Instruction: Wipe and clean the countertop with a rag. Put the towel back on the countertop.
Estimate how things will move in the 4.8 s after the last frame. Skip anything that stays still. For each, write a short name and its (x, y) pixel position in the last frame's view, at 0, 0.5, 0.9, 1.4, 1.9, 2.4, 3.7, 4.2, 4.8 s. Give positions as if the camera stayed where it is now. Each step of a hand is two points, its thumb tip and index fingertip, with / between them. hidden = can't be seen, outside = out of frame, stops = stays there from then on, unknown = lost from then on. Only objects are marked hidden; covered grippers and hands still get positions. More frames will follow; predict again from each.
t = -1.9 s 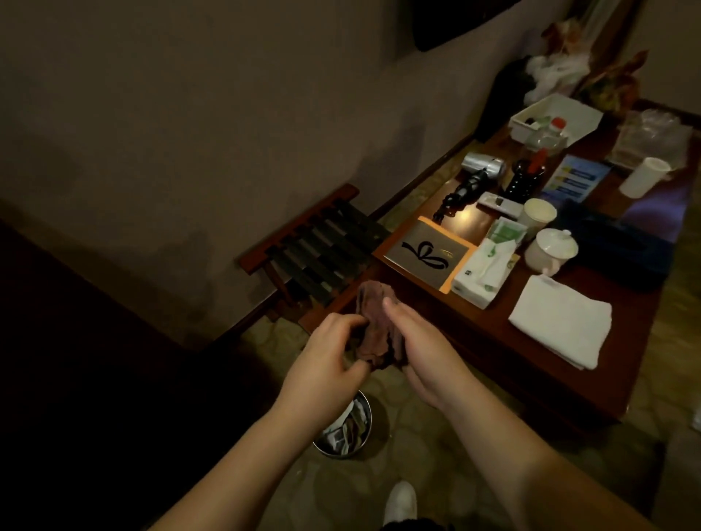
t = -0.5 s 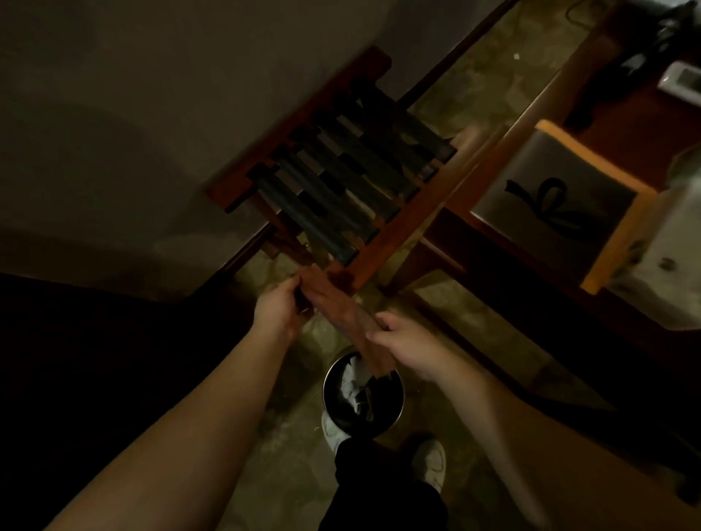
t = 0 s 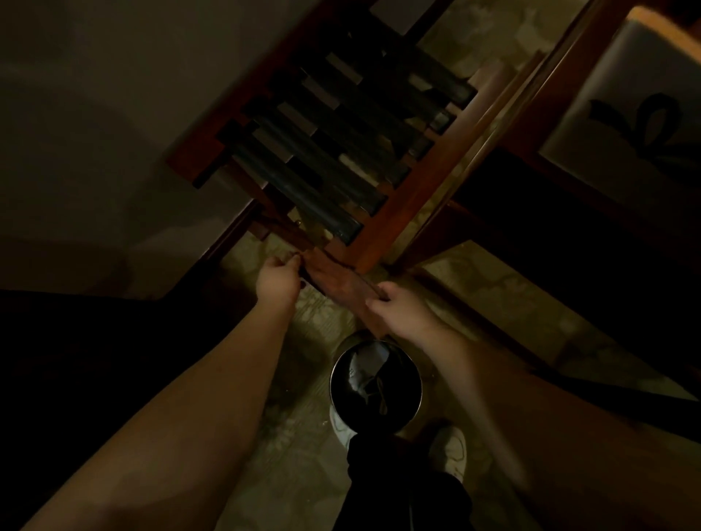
left hand: (295, 255)/(294, 259) (297, 261)/(278, 273) (327, 261)/(332, 272) unknown
right hand: (367, 298)/(365, 299) (387, 302)/(397, 293) (477, 340)/(467, 344) outside outside outside unknown

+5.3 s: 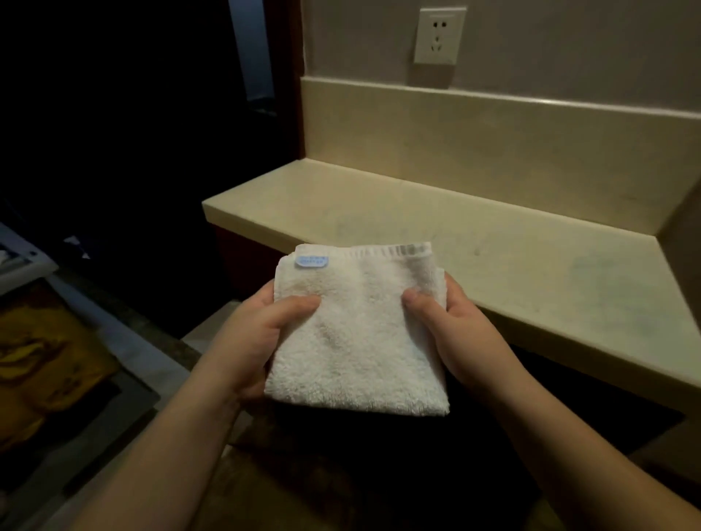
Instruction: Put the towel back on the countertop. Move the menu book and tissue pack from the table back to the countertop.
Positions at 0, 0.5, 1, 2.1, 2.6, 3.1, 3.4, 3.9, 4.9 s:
folded white towel: (359, 331) (342, 193) (321, 157) (305, 170) (304, 169) (307, 170) (294, 166) stops
left hand: (318, 305)/(326, 273) (309, 173)/(311, 155) (297, 142)/(298, 135) (289, 156)/(283, 146) (284, 154)/(288, 155) (284, 148)/(285, 147) (335, 144)/(337, 145) (592, 351)/(603, 348) outside
right hand: (406, 288)/(404, 266) (378, 155)/(375, 145) (352, 128)/(351, 124) (323, 154)/(339, 145) (316, 165)/(326, 168) (327, 160)/(336, 156) (382, 176)/(383, 183) (643, 458)/(635, 435) unknown

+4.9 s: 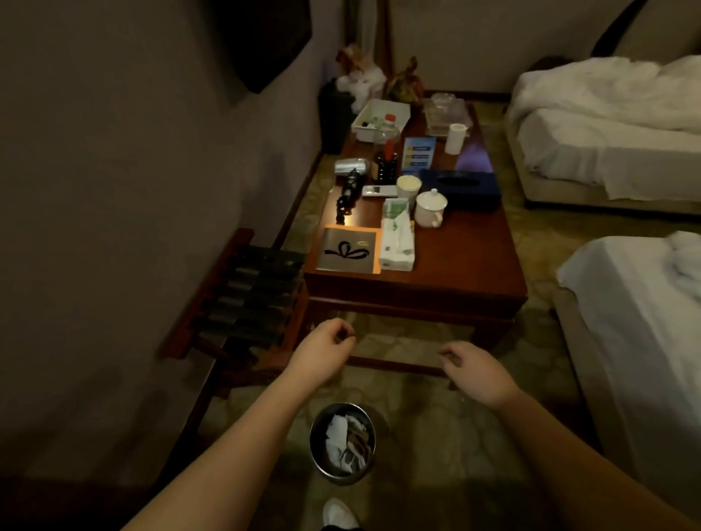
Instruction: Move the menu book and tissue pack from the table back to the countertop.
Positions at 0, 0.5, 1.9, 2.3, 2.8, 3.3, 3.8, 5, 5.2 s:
gray and orange menu book: (349, 251) (349, 251) (358, 244) (362, 253) (326, 283) (205, 462) hidden hidden hidden
white tissue pack: (398, 243) (398, 243) (398, 243) (397, 244) (374, 248) (270, 340) outside hidden hidden
left hand: (355, 334)/(356, 331) (344, 252)/(343, 250) (352, 261)/(341, 264) (353, 275)/(349, 273) (315, 315)/(313, 310) outside/(206, 524) unknown
right hand: (440, 356)/(434, 349) (449, 282)/(450, 283) (411, 243)/(409, 245) (405, 244)/(411, 246) (382, 240)/(376, 245) (289, 332)/(273, 345) outside unknown

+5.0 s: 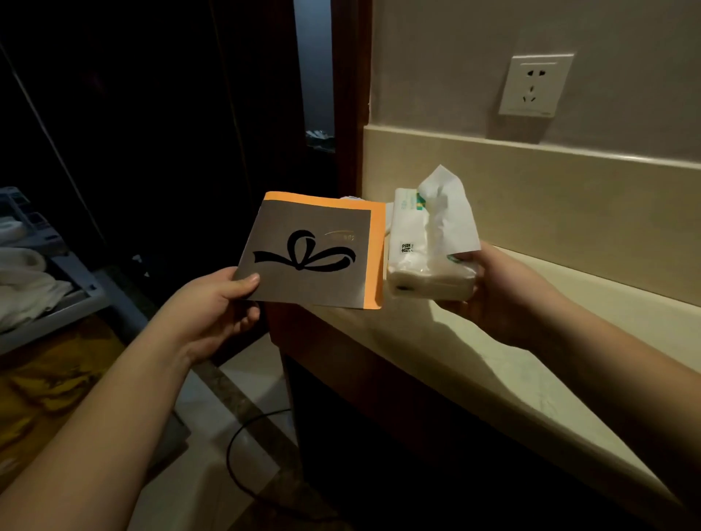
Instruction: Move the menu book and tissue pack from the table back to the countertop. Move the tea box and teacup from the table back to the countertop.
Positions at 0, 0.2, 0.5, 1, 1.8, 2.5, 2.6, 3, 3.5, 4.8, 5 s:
gray and orange menu book: (312, 251) (311, 254) (305, 264) (307, 261) (307, 254) (308, 254) (302, 251) stops
white tissue pack: (432, 243) (423, 239) (421, 241) (411, 238) (411, 227) stops
left hand: (262, 277)/(273, 266) (267, 271)/(277, 264) (267, 266)/(271, 268) (279, 270)/(266, 239) (284, 263)/(277, 234) (281, 263)/(278, 237) (281, 255)/(277, 232) (323, 244)/(329, 238) outside unknown
right hand: (447, 250)/(429, 243) (434, 245)/(424, 243) (429, 242)/(422, 243) (412, 236)/(412, 238) (408, 224)/(413, 229) (415, 223)/(422, 243) (414, 230)/(422, 247) (384, 273)/(396, 261) outside unknown

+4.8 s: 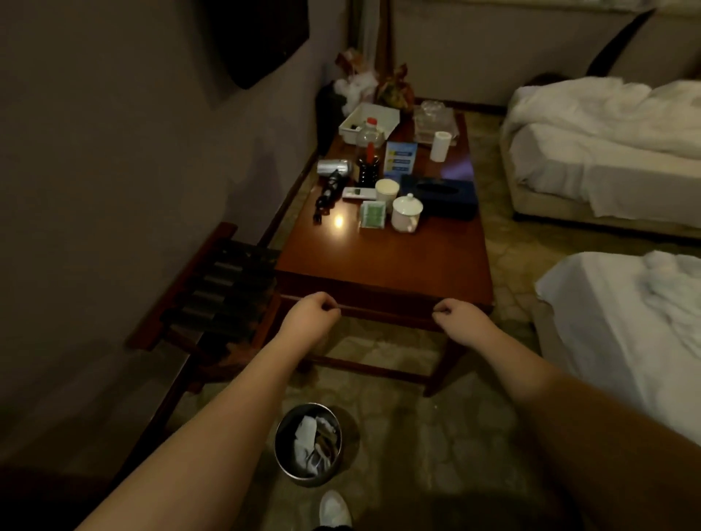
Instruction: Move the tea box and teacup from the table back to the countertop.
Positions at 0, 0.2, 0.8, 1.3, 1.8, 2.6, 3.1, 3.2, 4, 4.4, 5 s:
clear box of green tea bags: (372, 215) (372, 215) (372, 215) (372, 215) (375, 215) (307, 227) (174, 384) (129, 460) hidden hidden hidden
white lidded teacup: (406, 212) (406, 212) (406, 212) (406, 212) (407, 208) (354, 211) (241, 300) (207, 348) hidden hidden hidden
left hand: (339, 308)/(339, 306) (339, 265)/(337, 265) (354, 222)/(347, 221) (374, 216)/(354, 199) (376, 223)/(363, 212) (315, 240)/(293, 226) (198, 399)/(141, 396) (160, 476)/(85, 485) unknown
right hand: (434, 310)/(433, 308) (443, 274)/(442, 275) (435, 232)/(433, 236) (413, 224)/(415, 224) (409, 215)/(405, 221) (369, 215)/(367, 231) (268, 292)/(284, 316) (239, 330)/(260, 357) outside unknown

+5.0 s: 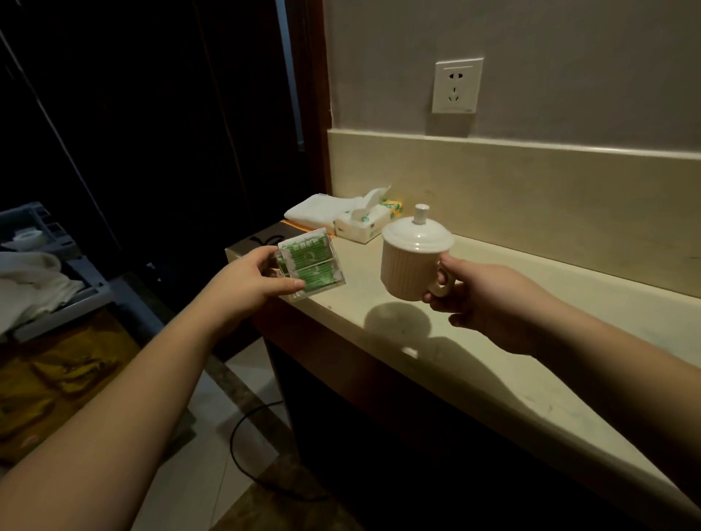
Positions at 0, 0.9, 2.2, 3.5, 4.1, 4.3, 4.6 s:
clear box of green tea bags: (309, 264) (327, 231) (331, 226) (306, 227) hidden hidden hidden
white lidded teacup: (415, 256) (379, 219) (377, 200) (354, 206) hidden hidden hidden
left hand: (313, 286)/(293, 251) (320, 240)/(331, 217) (331, 232)/(339, 208) (364, 243)/(371, 244) outside outside unknown
right hand: (439, 256)/(442, 282) (403, 227)/(394, 237) (394, 211)/(385, 221) (421, 302)/(438, 293) outside unknown

